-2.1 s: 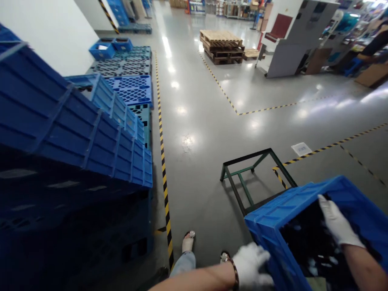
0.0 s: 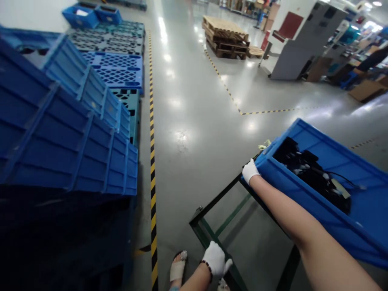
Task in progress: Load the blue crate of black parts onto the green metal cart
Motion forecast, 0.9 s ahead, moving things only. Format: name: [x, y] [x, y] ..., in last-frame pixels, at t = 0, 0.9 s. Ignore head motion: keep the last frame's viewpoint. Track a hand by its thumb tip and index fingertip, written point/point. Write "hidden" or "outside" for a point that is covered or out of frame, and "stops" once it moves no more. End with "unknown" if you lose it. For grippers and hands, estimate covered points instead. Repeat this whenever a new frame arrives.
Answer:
green metal cart frame: [246, 234] [236, 233]
right hand: [238, 174]/[239, 170] [234, 167]/[236, 165]

